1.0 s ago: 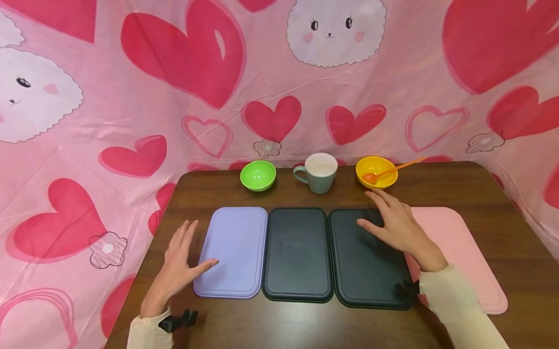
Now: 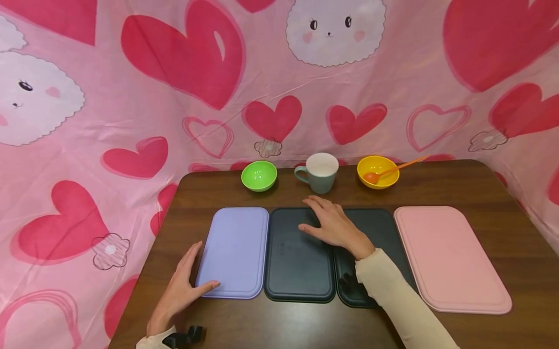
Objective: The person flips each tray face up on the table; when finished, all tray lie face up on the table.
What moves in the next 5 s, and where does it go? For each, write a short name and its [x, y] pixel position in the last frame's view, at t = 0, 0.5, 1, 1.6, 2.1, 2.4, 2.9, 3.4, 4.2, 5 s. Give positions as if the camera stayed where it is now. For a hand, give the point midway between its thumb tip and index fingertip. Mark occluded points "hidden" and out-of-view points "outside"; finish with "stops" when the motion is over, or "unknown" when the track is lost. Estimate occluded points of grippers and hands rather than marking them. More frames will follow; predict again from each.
left hand: [208, 265] [209, 269] [211, 273] [213, 280] [216, 281] [216, 282] [212, 280] [209, 280] [205, 279] [204, 281]
right hand: [302, 215] [286, 218] [270, 219] [260, 218] [255, 220] [254, 221] [253, 221] stops

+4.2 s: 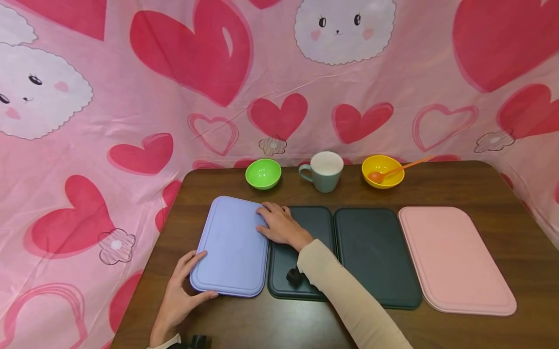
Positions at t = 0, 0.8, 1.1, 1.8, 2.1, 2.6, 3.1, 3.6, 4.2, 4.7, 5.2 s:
lavender plastic tray: [231, 246] [231, 245] [230, 244] [232, 244] [231, 244] [231, 244] [232, 243] [234, 242] [236, 241] [242, 241] [245, 242]
left hand: [210, 275] [208, 278] [210, 278] [211, 279] [211, 281] [213, 281] [215, 282] [219, 284] [229, 287] [238, 287] [245, 287]

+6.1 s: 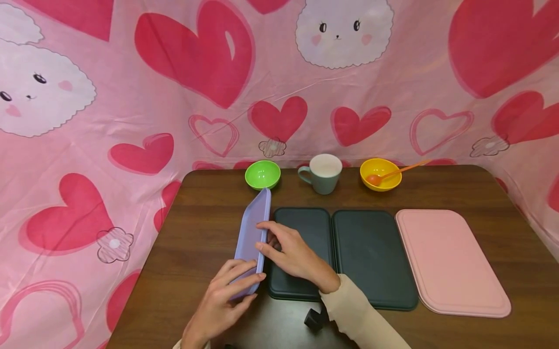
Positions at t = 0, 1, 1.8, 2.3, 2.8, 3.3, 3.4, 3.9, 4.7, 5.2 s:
lavender plastic tray: [252, 241] [254, 244] [254, 245] [253, 245] [252, 244] [253, 244] [253, 244] [255, 242] [241, 237] [230, 238]
left hand: [260, 289] [265, 291] [245, 281] [220, 261] [220, 262] [227, 264] [227, 265] [224, 264] [204, 259] [193, 259]
right hand: [255, 239] [263, 246] [265, 247] [266, 246] [267, 244] [267, 244] [267, 244] [271, 240] [266, 241] [256, 242]

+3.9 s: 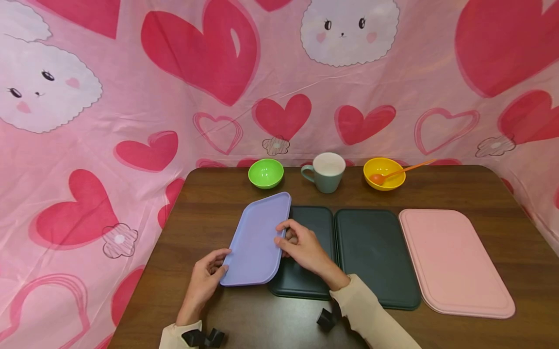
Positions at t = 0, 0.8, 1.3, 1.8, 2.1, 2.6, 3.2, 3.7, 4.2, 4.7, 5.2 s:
lavender plastic tray: [258, 239] [244, 235] [234, 235] [228, 238] [225, 240] [222, 242] stops
left hand: [227, 261] [207, 256] [197, 256] [191, 258] [188, 259] [186, 261] [184, 262] [183, 262] [183, 261] [183, 256] [207, 256]
right hand: [274, 238] [269, 239] [259, 240] [253, 244] [251, 246] [248, 248] [244, 251] [243, 252] [245, 251] [255, 243] [275, 231]

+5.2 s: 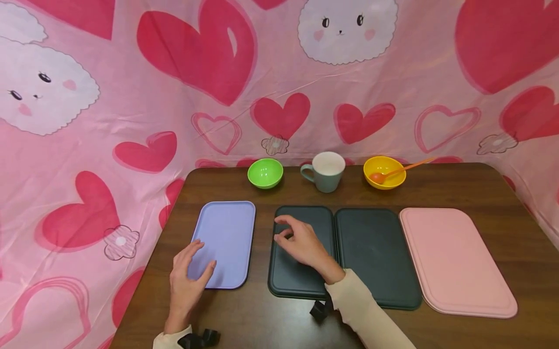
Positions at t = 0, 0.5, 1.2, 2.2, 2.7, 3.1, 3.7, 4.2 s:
left hand: [206, 257] [239, 264] [266, 277] [278, 283] [285, 283] stops
right hand: [274, 231] [292, 221] [312, 213] [323, 215] [322, 219] stops

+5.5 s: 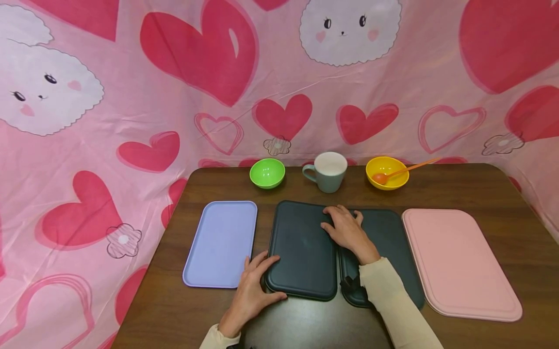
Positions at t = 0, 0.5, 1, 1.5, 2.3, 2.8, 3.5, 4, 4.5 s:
right hand: [323, 220] [322, 220] [320, 220] [315, 220] [308, 223] [305, 224] [301, 226] [298, 228] [295, 230]

